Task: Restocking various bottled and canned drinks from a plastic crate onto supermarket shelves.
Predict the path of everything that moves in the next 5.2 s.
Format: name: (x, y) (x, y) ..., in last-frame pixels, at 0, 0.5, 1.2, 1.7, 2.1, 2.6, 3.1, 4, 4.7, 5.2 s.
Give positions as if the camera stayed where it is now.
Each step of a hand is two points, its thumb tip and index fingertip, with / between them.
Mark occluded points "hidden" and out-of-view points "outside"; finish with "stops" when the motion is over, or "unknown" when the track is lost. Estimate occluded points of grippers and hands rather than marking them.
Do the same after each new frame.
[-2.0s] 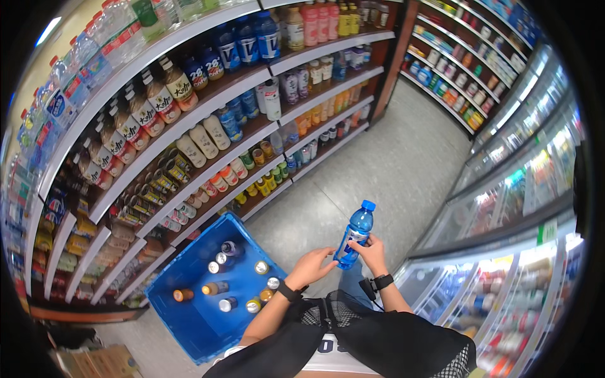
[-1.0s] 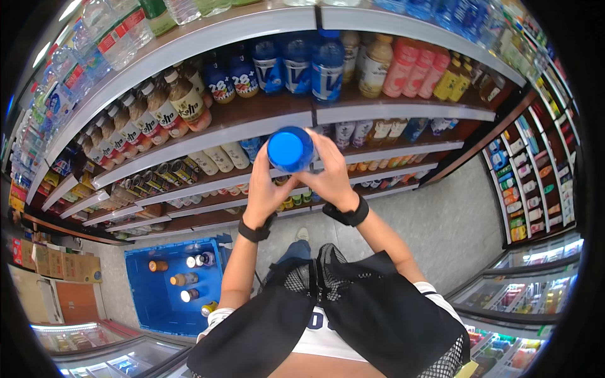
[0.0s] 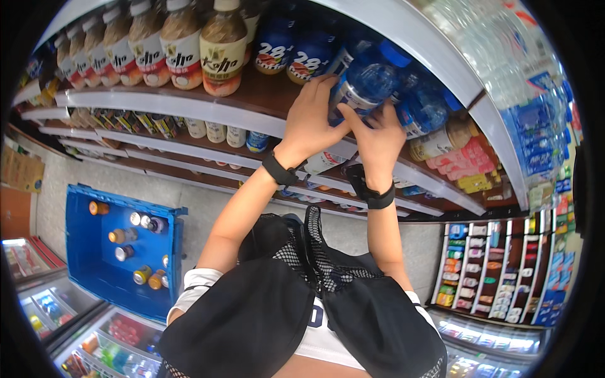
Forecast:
blue sports drink bottle: (367, 83) (365, 89) (359, 75) (364, 95) stops
blue sports drink bottle: (423, 109) (423, 109) (409, 109) (415, 117) stops
orange juice jar: (157, 280) (157, 280) (157, 280) (157, 280) (157, 280) (157, 280) (157, 280) hidden (157, 269) (162, 302)
left hand: (352, 116)/(335, 75) (363, 115)/(336, 68) (346, 112)/(318, 59) (332, 108)/(306, 62) (320, 156)/(309, 124) (278, 253)/(271, 238) (240, 275)/(230, 265) (176, 274)/(169, 268) (157, 270)/(153, 266) (171, 313)/(152, 285)
right hand: (342, 105)/(379, 86) (359, 116)/(384, 102) (372, 124)/(402, 115) (381, 128)/(412, 121) (430, 277)/(497, 225) unknown

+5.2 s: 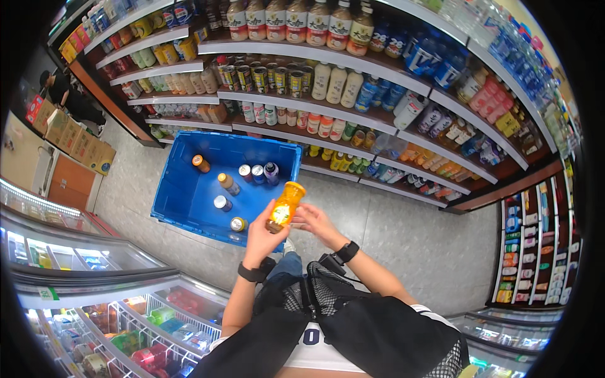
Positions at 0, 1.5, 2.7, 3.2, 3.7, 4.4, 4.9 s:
orange juice jar: (285, 208) (373, 249) (222, 212) (158, 186) (111, 169) (102, 109) (100, 50)
left hand: (288, 224)/(273, 199) (359, 271)/(360, 221) (233, 233)/(216, 206) (168, 207)/(164, 182) (125, 186)/(122, 167) (111, 125)/(112, 110) (108, 65)/(109, 59)
right hand: (299, 209)/(293, 204) (368, 242)/(369, 220) (220, 220)/(232, 198) (159, 192)/(175, 176) (109, 180)/(122, 161) (102, 118)/(115, 102) (114, 49)/(125, 41)

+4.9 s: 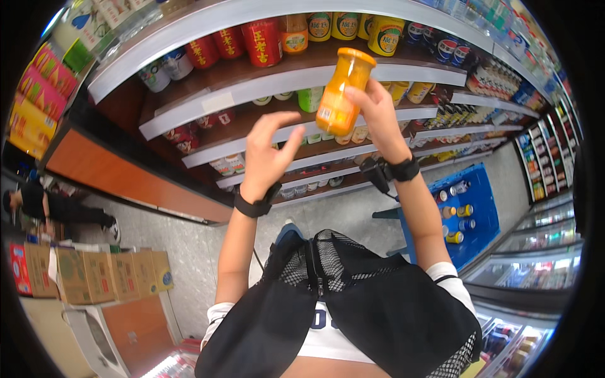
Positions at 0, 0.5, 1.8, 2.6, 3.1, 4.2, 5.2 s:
orange juice jar: (344, 93) (336, 52) (319, 42) (325, 44) (328, 44) (335, 39) (335, 39)
red herbal tea can: (262, 43) (262, 43) (250, 58) (259, 57) (256, 59) (225, 63) (237, 52)
left hand: (298, 129)/(293, 114) (297, 71)/(291, 61) (266, 60)/(228, 48) (277, 58)/(237, 46) (276, 61)/(231, 48) (251, 67)/(212, 56) (401, 234)/(405, 227)
right hand: (344, 91)/(344, 75) (338, 47)/(354, 39) (309, 57)/(337, 32) (315, 60)/(342, 36) (318, 62)/(347, 33) (348, 71)/(369, 55) (393, 233)/(398, 226)

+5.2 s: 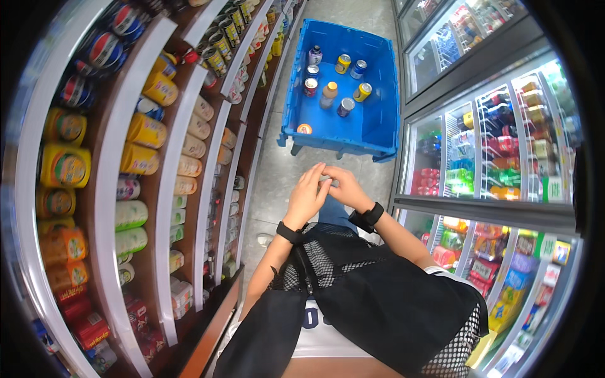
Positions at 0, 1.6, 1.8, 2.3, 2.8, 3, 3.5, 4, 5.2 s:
orange juice jar: (63, 246) (63, 246) (63, 246) (63, 246) (63, 246) (63, 246) (63, 246) (76, 229) (69, 252)
orange juice jar: (304, 130) (315, 125) (288, 158) (97, 258) (94, 281) (90, 279) (80, 266) (83, 273) (82, 302)
left hand: (329, 178)/(324, 165) (243, 206)/(235, 207) (245, 246)/(242, 248) (205, 276)/(203, 274) (114, 285)/(89, 301) (105, 274)/(84, 288) (88, 258)/(84, 286) (89, 257)/(85, 292) (329, 179)/(321, 166)
right hand: (323, 180)/(319, 168) (325, 102)/(306, 98) (299, 131)/(260, 115) (83, 261)/(60, 234) (78, 296)/(62, 277) (74, 300)/(61, 270) (86, 226)/(68, 214) (89, 224)/(66, 193) (342, 167)/(339, 156)

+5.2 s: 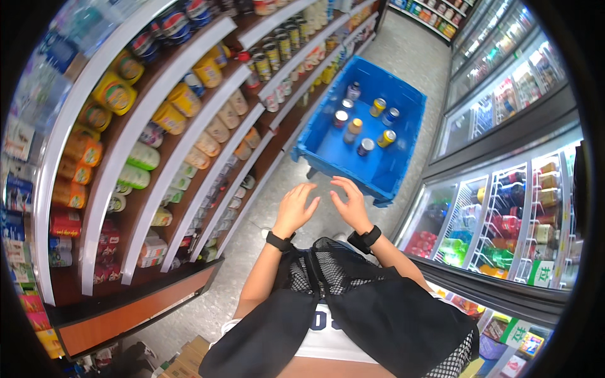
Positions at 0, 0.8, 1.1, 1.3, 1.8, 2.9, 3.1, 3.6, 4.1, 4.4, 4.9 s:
milk tea bottle with yellow cap: (353, 130) (353, 130) (353, 130) (352, 136) (361, 129) (437, 137) (432, 139) (436, 104) (454, 62) (448, 50) (426, 23)
left hand: (317, 197)/(314, 184) (353, 150)/(347, 142) (355, 142)/(341, 124) (356, 144)/(347, 137) (356, 141)/(345, 135) (430, 150)/(418, 132) (424, 152)/(409, 132) (421, 136)/(408, 124) (444, 91)/(437, 86) (436, 75)/(429, 72) (429, 44)/(415, 37)
right hand: (333, 192)/(333, 180) (377, 184)/(377, 177) (384, 187)/(384, 182) (386, 181)/(386, 176) (378, 163)/(377, 154) (412, 162)/(408, 141) (412, 161)/(405, 143) (424, 116)/(419, 108) (444, 67)/(441, 66) (441, 56)/(438, 55) (424, 31)/(420, 31)

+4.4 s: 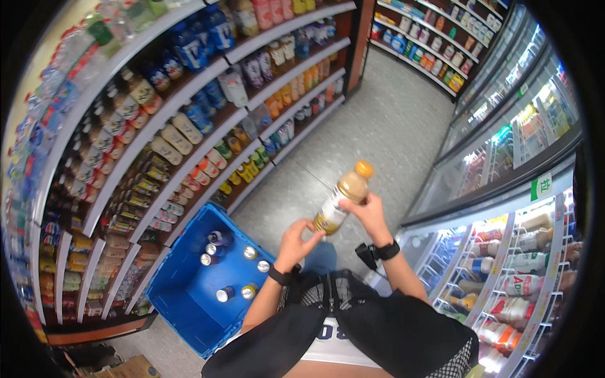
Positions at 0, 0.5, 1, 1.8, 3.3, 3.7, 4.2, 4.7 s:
blue sports drink bottle: (220, 29) (220, 29) (220, 29) (220, 29) (220, 29) (205, 40) stops
milk tea bottle with yellow cap: (341, 199) (328, 122) (297, 69) (230, 14) stops
left hand: (322, 230)/(312, 224) (341, 158)/(324, 142) (308, 100)/(290, 87) (254, 52)/(234, 39) (234, 55)/(225, 47) (220, 55)/(197, 64) stops
right hand: (340, 198)/(343, 188) (331, 136)/(333, 131) (301, 90)/(300, 78) (230, 36)/(230, 21) (250, 37)/(253, 27) (255, 33)/(258, 30) stops

